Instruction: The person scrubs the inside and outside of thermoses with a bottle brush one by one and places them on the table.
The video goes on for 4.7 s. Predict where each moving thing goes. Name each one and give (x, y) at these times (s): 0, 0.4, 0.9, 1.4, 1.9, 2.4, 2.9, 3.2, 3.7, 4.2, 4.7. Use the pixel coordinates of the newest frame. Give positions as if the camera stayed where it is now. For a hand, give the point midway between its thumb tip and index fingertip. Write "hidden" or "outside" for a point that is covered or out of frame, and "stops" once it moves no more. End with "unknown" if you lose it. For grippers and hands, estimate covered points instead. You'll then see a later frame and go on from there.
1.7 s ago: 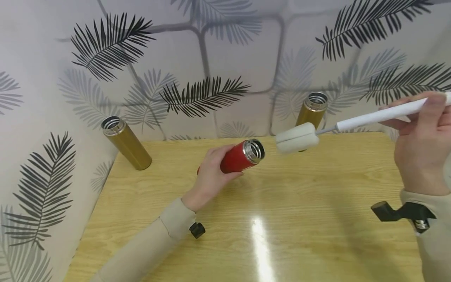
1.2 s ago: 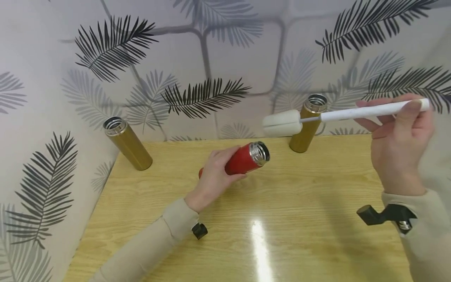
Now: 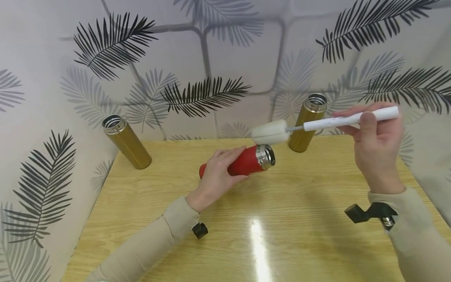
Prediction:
red thermos: (239, 163) (237, 160) (233, 156) (233, 159) (242, 165) (240, 159) (230, 157) (235, 162) stops
white sponge bottle brush: (325, 124) (322, 133) (321, 140) (324, 133) (314, 122) (322, 123) (333, 129) (324, 130) (300, 136) (293, 142) (287, 156)
left hand: (247, 161) (244, 157) (240, 153) (242, 157) (248, 161) (245, 157) (232, 147) (231, 147) stops
right hand: (353, 114) (345, 120) (344, 124) (350, 117) (344, 110) (347, 113) (358, 122) (352, 130) (333, 140) (308, 150) (299, 161)

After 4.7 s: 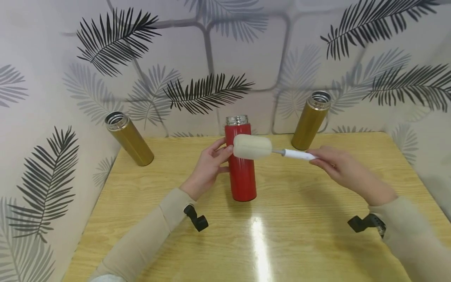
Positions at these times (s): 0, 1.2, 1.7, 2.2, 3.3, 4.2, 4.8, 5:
red thermos: (241, 160) (231, 147) (232, 149) (241, 162) (243, 159) (233, 145) (242, 156) (242, 159)
white sponge bottle brush: (290, 154) (289, 183) (289, 177) (290, 161) (293, 148) (288, 177) (292, 156) (293, 152)
left hand: (232, 142) (223, 132) (226, 134) (235, 142) (242, 148) (231, 137) (236, 145) (237, 147)
right hand: (302, 159) (299, 177) (300, 175) (303, 164) (304, 156) (299, 175) (302, 159) (304, 155)

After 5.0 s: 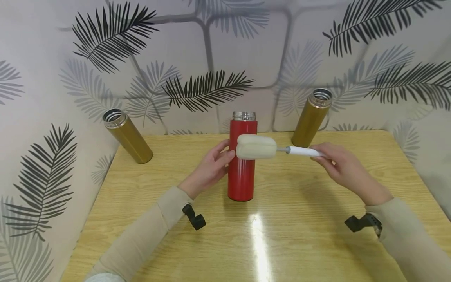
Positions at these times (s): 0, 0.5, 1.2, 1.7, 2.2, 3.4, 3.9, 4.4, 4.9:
red thermos: (242, 157) (242, 158) (243, 148) (234, 138) (245, 153) (239, 142) (234, 135) (243, 146) (242, 150)
white sponge bottle brush: (293, 150) (294, 144) (291, 154) (289, 171) (299, 148) (289, 163) (289, 165) (295, 147) (296, 138)
left hand: (237, 146) (242, 152) (239, 143) (230, 134) (238, 144) (236, 138) (229, 133) (237, 142) (242, 146)
right hand: (304, 154) (307, 149) (300, 159) (299, 168) (308, 154) (297, 166) (298, 168) (303, 154) (306, 147)

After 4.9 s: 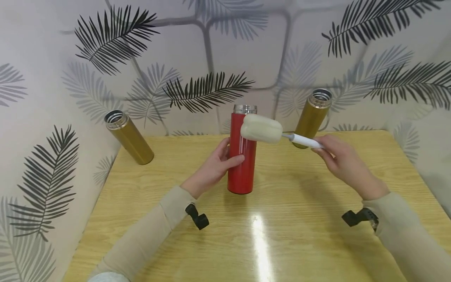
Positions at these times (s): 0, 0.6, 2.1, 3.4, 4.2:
red thermos: (242, 150) (245, 149) (240, 140) (237, 145) (231, 139)
white sponge bottle brush: (296, 139) (294, 150) (294, 164) (289, 157) (290, 168)
left hand: (242, 146) (241, 144) (233, 140) (236, 142) (229, 137)
right hand: (306, 147) (304, 158) (305, 166) (299, 162) (301, 171)

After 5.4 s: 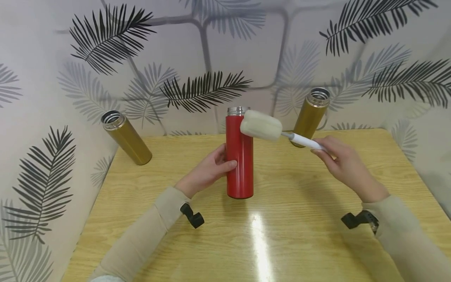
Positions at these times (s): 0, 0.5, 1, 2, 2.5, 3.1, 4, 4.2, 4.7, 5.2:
red thermos: (240, 154) (236, 146) (230, 136) (237, 146) (240, 151) (240, 152) (237, 151) (235, 148) (229, 139) (220, 133)
white sponge bottle brush: (295, 138) (291, 153) (286, 168) (296, 152) (301, 144) (300, 143) (291, 158) (290, 165) (291, 176) (291, 182)
left hand: (239, 152) (235, 146) (225, 138) (233, 145) (238, 149) (238, 147) (234, 147) (231, 143) (227, 138) (219, 132)
right hand: (306, 148) (300, 159) (296, 172) (307, 159) (312, 152) (311, 152) (299, 165) (297, 170) (299, 179) (302, 181)

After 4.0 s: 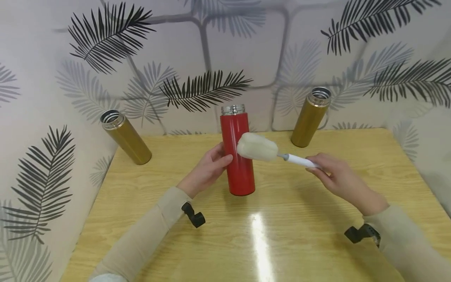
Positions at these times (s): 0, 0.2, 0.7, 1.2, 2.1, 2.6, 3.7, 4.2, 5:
red thermos: (237, 150) (236, 148) (229, 139) (220, 133) (227, 132) (227, 133) (209, 128) (171, 131) (163, 134)
white sponge bottle brush: (292, 158) (291, 165) (291, 176) (292, 182) (276, 169) (279, 165) (282, 170) (295, 172) (293, 173)
left hand: (234, 147) (231, 143) (227, 137) (219, 132) (228, 134) (228, 136) (213, 132) (179, 132) (170, 136)
right hand: (300, 165) (298, 170) (299, 180) (303, 181) (288, 170) (290, 167) (292, 170) (305, 173) (303, 175)

